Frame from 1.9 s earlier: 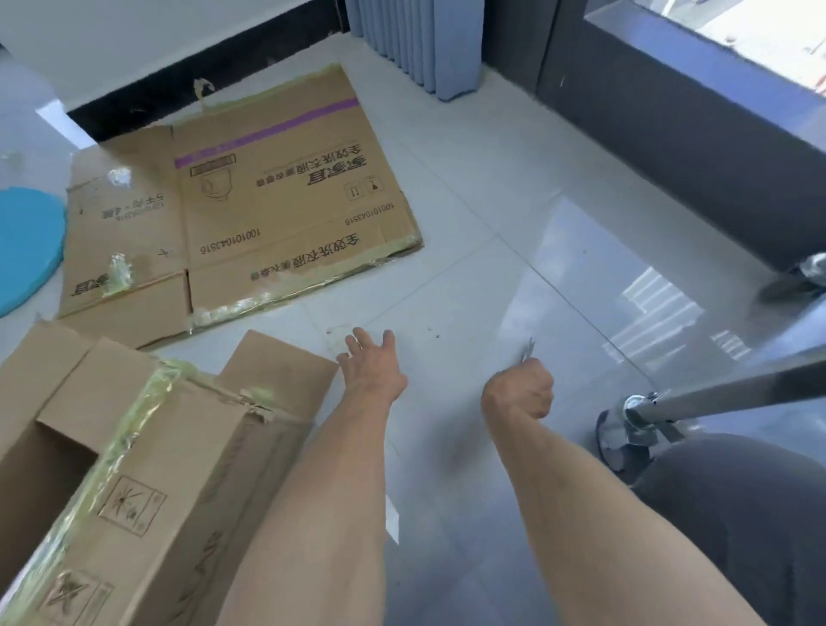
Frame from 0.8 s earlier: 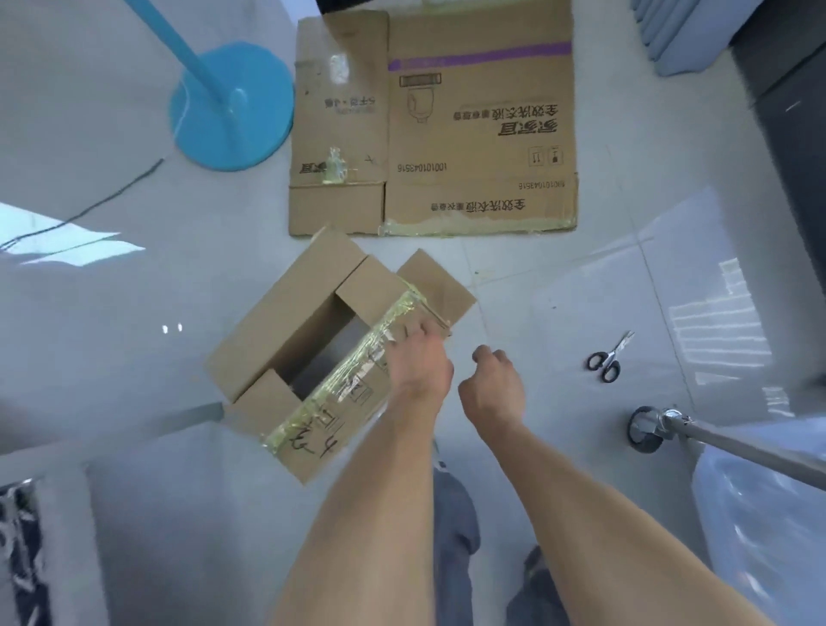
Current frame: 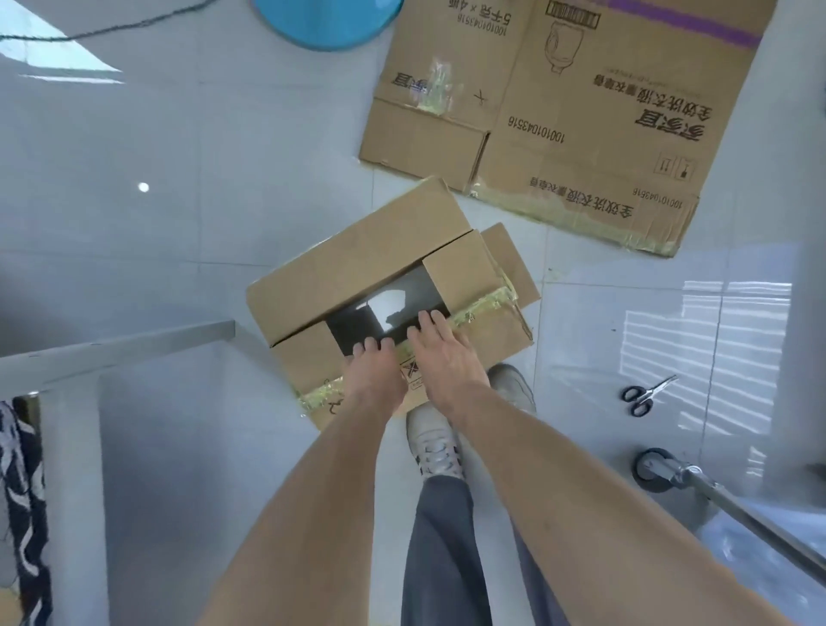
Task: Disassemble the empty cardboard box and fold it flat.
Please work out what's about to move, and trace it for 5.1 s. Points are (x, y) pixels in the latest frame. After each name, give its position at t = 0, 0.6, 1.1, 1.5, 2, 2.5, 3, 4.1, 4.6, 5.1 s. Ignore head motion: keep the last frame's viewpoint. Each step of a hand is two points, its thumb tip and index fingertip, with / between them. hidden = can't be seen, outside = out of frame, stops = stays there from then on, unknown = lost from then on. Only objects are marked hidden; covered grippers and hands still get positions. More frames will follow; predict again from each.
small CLEAR cardboard box: (387, 307) (367, 259) (380, 225) (435, 267) (417, 256) (434, 274) (471, 329) (476, 343) (490, 344) (475, 333)
left hand: (387, 374)/(385, 346) (347, 299)/(296, 224) (354, 195)/(329, 132) (420, 349)/(418, 302) (399, 282)/(394, 284) (421, 301)/(390, 283) (458, 369)/(440, 334) (467, 371)/(464, 345) (528, 278)/(533, 255) (496, 283)/(505, 237)
right hand: (443, 380)/(419, 323) (415, 312)/(402, 293) (527, 244)/(525, 246) (511, 296)/(510, 321) (482, 320)/(468, 332) (545, 335)/(525, 359) (605, 314)/(635, 296) (518, 411)/(516, 401) (547, 405)/(547, 397) (484, 395)/(474, 456)

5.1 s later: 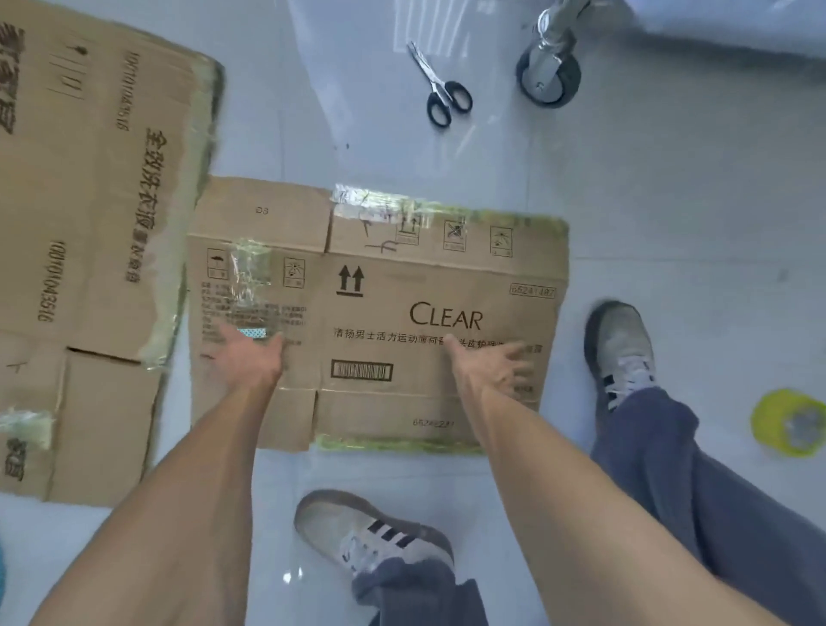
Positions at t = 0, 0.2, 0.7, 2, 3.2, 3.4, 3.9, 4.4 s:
small CLEAR cardboard box: (374, 316) (375, 308) (375, 311) (352, 384) outside outside outside outside
left hand: (283, 332)/(214, 324) (293, 331)/(196, 303) (294, 336)/(196, 314) (238, 438)/(122, 456) outside outside outside outside
right hand: (443, 334)/(528, 343) (449, 323)/(521, 320) (471, 303)/(522, 316) (501, 307)/(549, 331) outside/(24, 22) outside outside outside

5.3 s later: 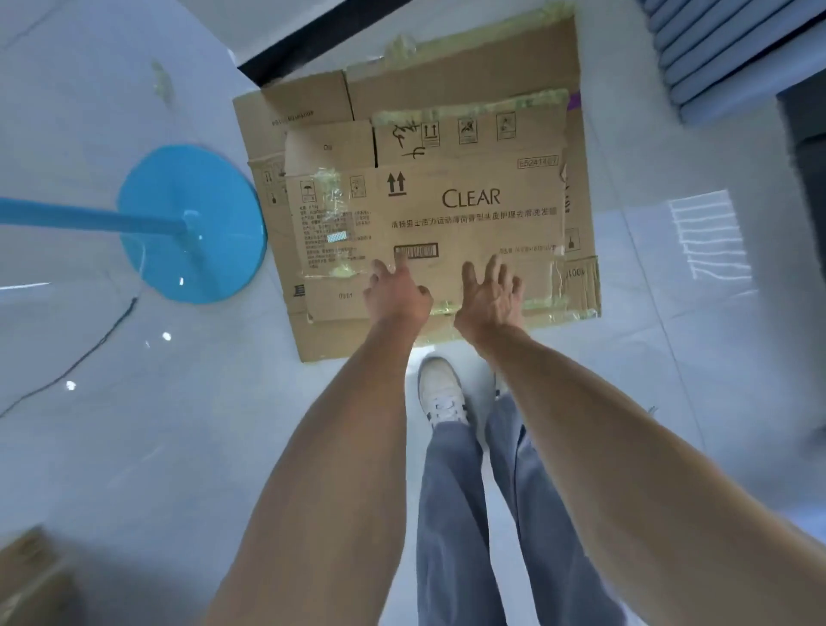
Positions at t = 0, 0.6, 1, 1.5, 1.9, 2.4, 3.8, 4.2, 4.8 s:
small CLEAR cardboard box: (429, 213) (429, 213) (429, 213) (423, 218) (424, 214) (443, 219) (512, 68) (523, 49) (514, 93)
large flattened carton with purple stripe: (419, 97) (419, 97) (419, 97) (411, 205) (412, 201) (417, 203) (475, 87) (482, 71) (469, 110)
left hand: (418, 290)/(395, 253) (401, 362)/(386, 329) (353, 323)/(332, 309) (327, 257)/(280, 271) (327, 259)/(281, 270) (318, 274)/(264, 295) (375, 190)/(321, 214) (374, 198)/(317, 227) (383, 230)/(341, 252)
right hand: (476, 311)/(473, 270) (488, 372)/(494, 330) (475, 307)/(511, 286) (506, 215)/(565, 206) (535, 205)/(603, 214) (584, 202)/(617, 238) unknown

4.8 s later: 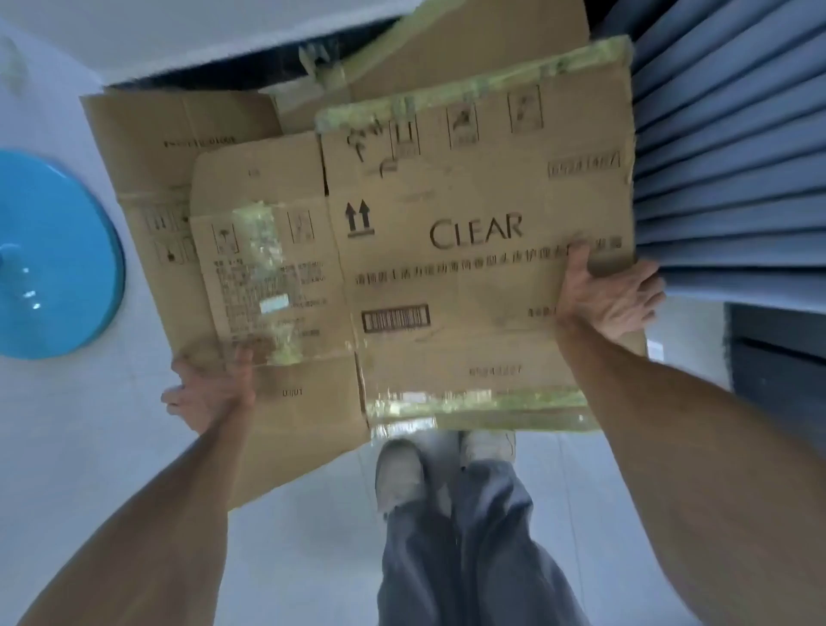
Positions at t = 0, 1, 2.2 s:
small CLEAR cardboard box: (419, 252) (375, 288) (374, 279)
large flattened carton with purple stripe: (374, 239) (381, 255) (381, 255)
left hand: (247, 347)/(184, 364) (372, 361)/(309, 314) (369, 309)/(310, 261)
right hand: (585, 239)/(632, 267) (419, 363)/(430, 292) (393, 340)/(421, 268)

